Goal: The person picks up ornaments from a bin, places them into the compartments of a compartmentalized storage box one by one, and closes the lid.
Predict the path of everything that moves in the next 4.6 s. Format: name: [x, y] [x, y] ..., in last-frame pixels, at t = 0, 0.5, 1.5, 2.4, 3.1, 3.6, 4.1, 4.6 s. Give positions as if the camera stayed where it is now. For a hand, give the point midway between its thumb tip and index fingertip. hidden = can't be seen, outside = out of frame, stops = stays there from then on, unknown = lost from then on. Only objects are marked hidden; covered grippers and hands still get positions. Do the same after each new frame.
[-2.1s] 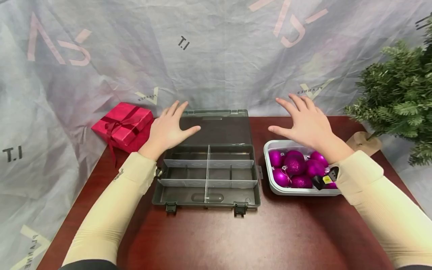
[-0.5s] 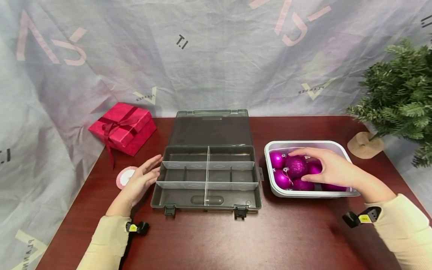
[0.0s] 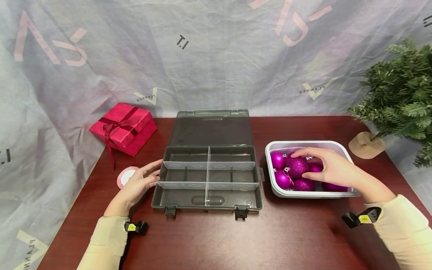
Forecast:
glittery magenta ball ornament: [297, 166] [297, 160] [235, 147] [191, 147] [189, 153] [187, 155] [188, 156] [176, 157]
right hand: [299, 168] [299, 161] [238, 147] [194, 146] [189, 153] [189, 155] [190, 155] [199, 146]

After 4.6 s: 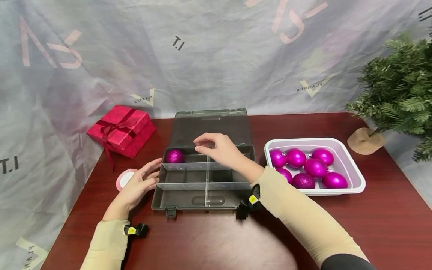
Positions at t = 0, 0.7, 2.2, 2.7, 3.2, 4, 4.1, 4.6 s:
smooth magenta ball ornament: [316, 168] hidden [317, 167] [315, 158] [293, 144] [240, 141] [236, 143] [230, 151]
right hand: [198, 146] [268, 148] [317, 168] [315, 158] [297, 143] [244, 140] [240, 142] [233, 149]

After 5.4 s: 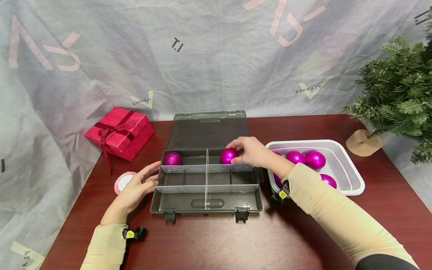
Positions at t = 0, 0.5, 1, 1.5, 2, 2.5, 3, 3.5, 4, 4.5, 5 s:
smooth magenta ball ornament: [277, 180] [277, 180] [277, 180] [277, 180] [277, 180] [282, 179] [286, 171] [286, 159] [261, 152] [210, 162] [178, 171]
right hand: [231, 156] [235, 152] [258, 154] [286, 169] [285, 179] [283, 179] [289, 170] [291, 158] [266, 151] [214, 161] [182, 169]

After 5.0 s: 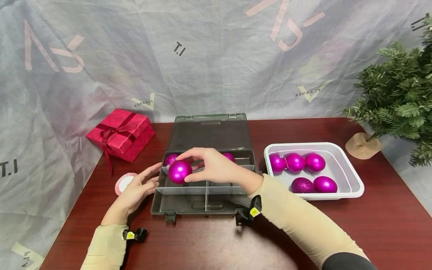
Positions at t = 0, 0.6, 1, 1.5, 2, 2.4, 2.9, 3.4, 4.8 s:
smooth magenta ball ornament: [180, 172] [178, 176] [176, 177] [173, 180] stops
right hand: [183, 170] [181, 174] [178, 175] [177, 177] [181, 171] [202, 161] [255, 149] [279, 149] [278, 164]

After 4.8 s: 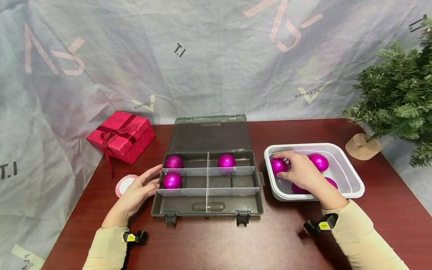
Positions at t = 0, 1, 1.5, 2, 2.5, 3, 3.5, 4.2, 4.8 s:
smooth magenta ball ornament: [279, 166] [256, 144] [216, 154] [198, 168] [196, 177] [196, 178] [196, 181] stops
right hand: [278, 165] [259, 144] [219, 153] [200, 166] [198, 175] [198, 177] [202, 174] [253, 171] [303, 175]

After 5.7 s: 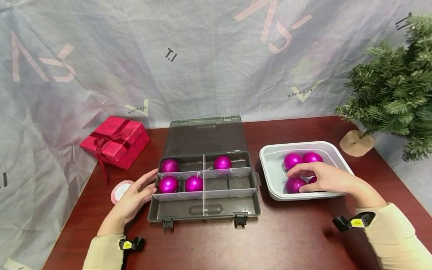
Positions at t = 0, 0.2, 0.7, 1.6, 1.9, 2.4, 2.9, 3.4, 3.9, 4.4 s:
glittery magenta ball ornament: [296, 186] [293, 184] [280, 169] [228, 169] [221, 173] [219, 179] [218, 182] stops
right hand: [295, 184] [292, 183] [284, 166] [233, 165] [225, 170] [223, 177] [222, 181] [226, 177] [269, 155] [296, 153]

